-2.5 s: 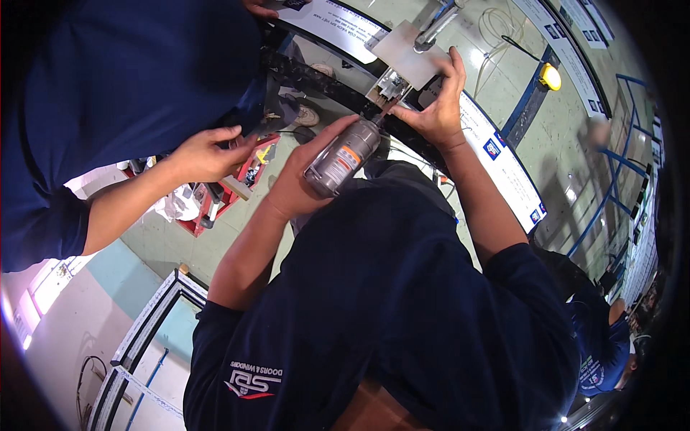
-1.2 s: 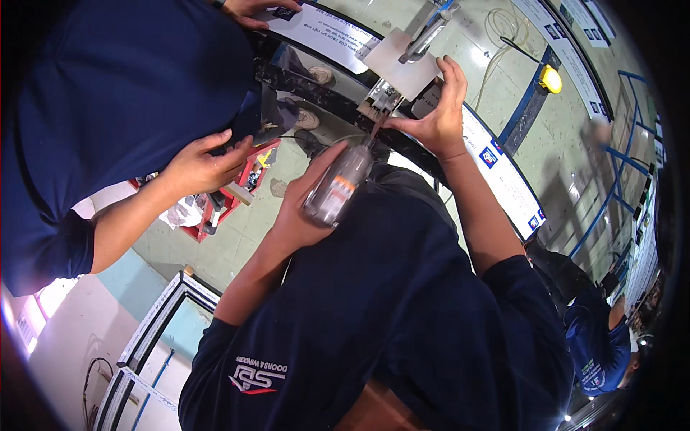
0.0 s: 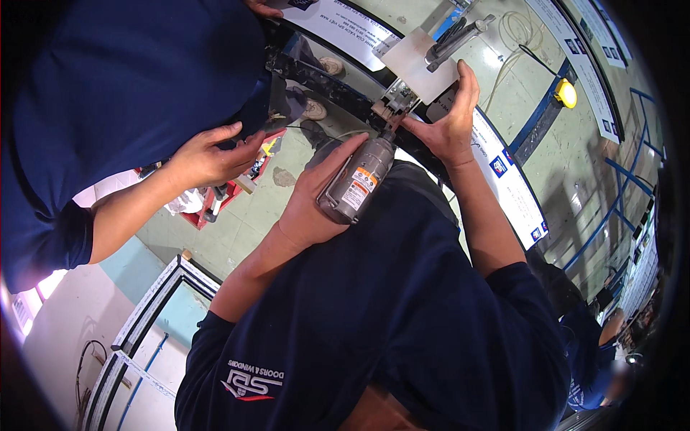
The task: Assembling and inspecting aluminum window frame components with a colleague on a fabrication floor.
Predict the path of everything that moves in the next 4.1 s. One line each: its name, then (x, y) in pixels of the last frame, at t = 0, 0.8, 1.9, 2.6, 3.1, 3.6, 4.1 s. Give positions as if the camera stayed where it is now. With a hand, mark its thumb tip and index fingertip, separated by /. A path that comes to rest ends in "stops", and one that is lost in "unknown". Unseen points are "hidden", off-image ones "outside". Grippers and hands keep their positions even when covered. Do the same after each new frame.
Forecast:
left hand: (365, 198)/(366, 134) (368, 199)/(371, 137) (368, 196)/(371, 135) (368, 197)/(371, 135) (369, 195)/(371, 134) (369, 195)/(370, 135) (359, 205)/(354, 142)

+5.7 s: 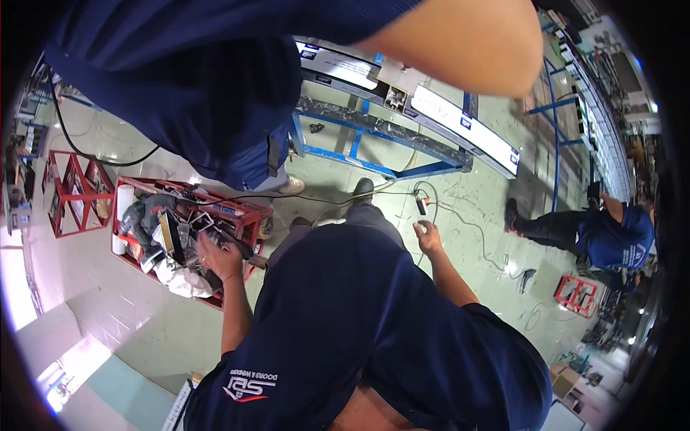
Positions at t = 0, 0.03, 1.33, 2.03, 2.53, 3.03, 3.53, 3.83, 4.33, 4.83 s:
gray pneumatic screwdriver: (224, 241) (225, 238) hidden (224, 269) stops
left hand: (223, 246)/(200, 234) (229, 240)/(207, 225) (287, 221)/(286, 213) (278, 236)/(277, 228) (282, 232)/(281, 222) (280, 226)/(280, 217) (282, 227)/(279, 217) (281, 231)/(278, 222) (288, 223)/(289, 215) (274, 225)/(271, 214)
right hand: (414, 221)/(421, 217) (414, 228)/(422, 224) (399, 271)/(404, 272) (401, 236)/(407, 234) (401, 246)/(408, 244) (394, 252)/(400, 252) (395, 250)/(402, 249) (394, 252)/(400, 251) (402, 249)/(408, 247) (398, 242)/(401, 238)

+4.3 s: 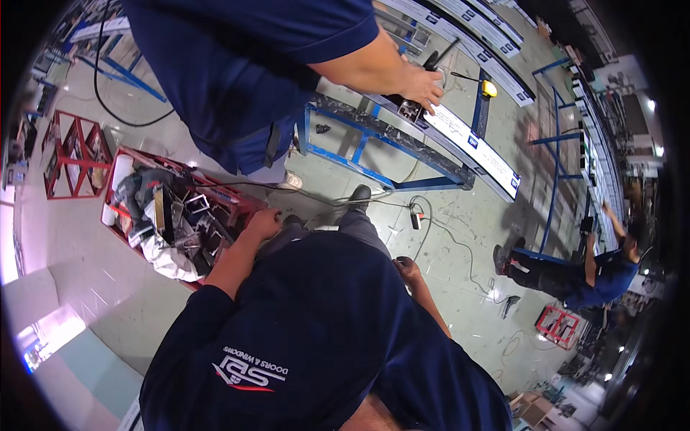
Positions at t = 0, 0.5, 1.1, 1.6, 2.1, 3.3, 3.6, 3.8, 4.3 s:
gray pneumatic screwdriver: (209, 250) (209, 250) (209, 250) (209, 250) (182, 253) (424, 49) (419, 46) (420, 49) (412, 57)
left hand: (279, 221)/(281, 213) (266, 219)/(264, 208) (129, 234)/(123, 235) (139, 227)/(127, 228) (209, 259)/(196, 259) (443, 65)/(439, 58) (438, 64)/(434, 59) (435, 69)/(432, 64) (429, 79)/(424, 70)
right hand: (391, 260)/(396, 259) (387, 252)/(390, 249) (416, 211)/(419, 205) (511, 252)/(511, 245) (441, 241)/(444, 232) (426, 117)/(430, 91) (418, 125)/(416, 100) stops

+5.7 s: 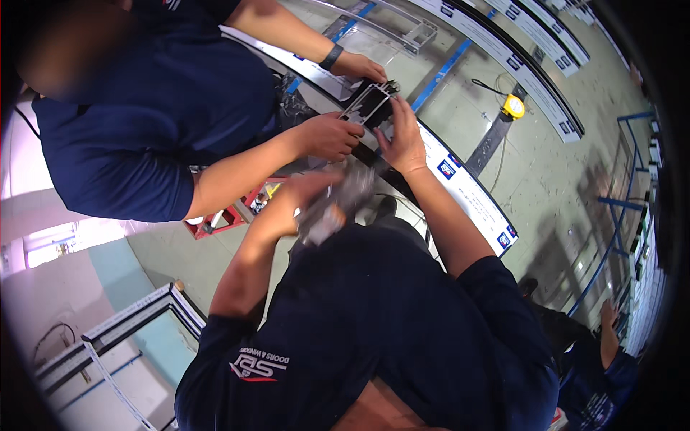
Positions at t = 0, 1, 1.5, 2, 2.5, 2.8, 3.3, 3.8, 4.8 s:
gray pneumatic screwdriver: (334, 207) (183, 230) (187, 218) (190, 207) (194, 196) (205, 207) (192, 204) stops
left hand: (331, 213)/(340, 177) (178, 235)/(178, 229) (186, 190)/(175, 183) (195, 189)/(183, 182) (193, 209)/(177, 196) (202, 215)/(193, 208) (358, 132)/(343, 100) (355, 132)/(342, 104) (362, 130)/(350, 105)
right hand: (378, 130)/(394, 98) (374, 167)/(390, 154) (355, 256)/(370, 250) (349, 273)/(362, 273) (370, 196)/(381, 187) (392, 118)/(403, 107) (382, 117)/(400, 99) (394, 124)/(407, 110) (390, 118)/(402, 106)

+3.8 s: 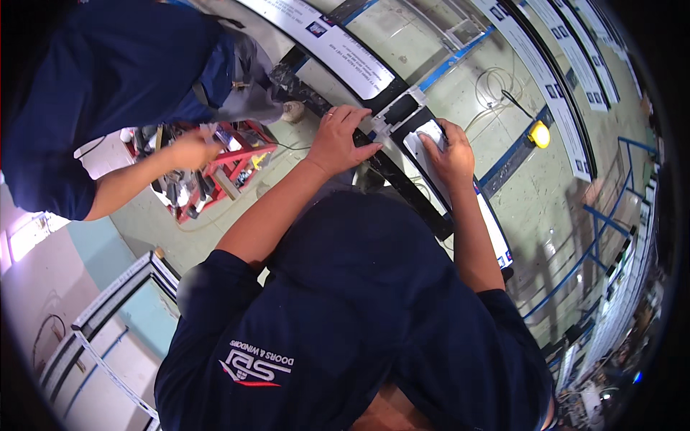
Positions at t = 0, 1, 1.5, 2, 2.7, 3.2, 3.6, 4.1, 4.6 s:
long black aluminum profile with white film and bracket: (412, 127) (411, 123) (416, 125) (429, 117) (441, 100) (434, 100) (434, 104) (430, 91) (438, 104)
left hand: (379, 144)/(368, 108) (387, 142)/(377, 109) (399, 142)/(387, 104) (406, 138)/(397, 99) (369, 135)/(360, 108) (421, 120)/(397, 90) (423, 115)/(404, 101) (419, 108)/(398, 93) (432, 121)/(412, 103)
right hand: (422, 138)/(437, 123) (418, 129)/(433, 117) (420, 133)/(437, 121) (436, 139)/(460, 112) (450, 138)/(475, 112) (444, 140)/(468, 115) (444, 139)/(468, 115) (441, 129)/(464, 104) (453, 145)/(477, 122)

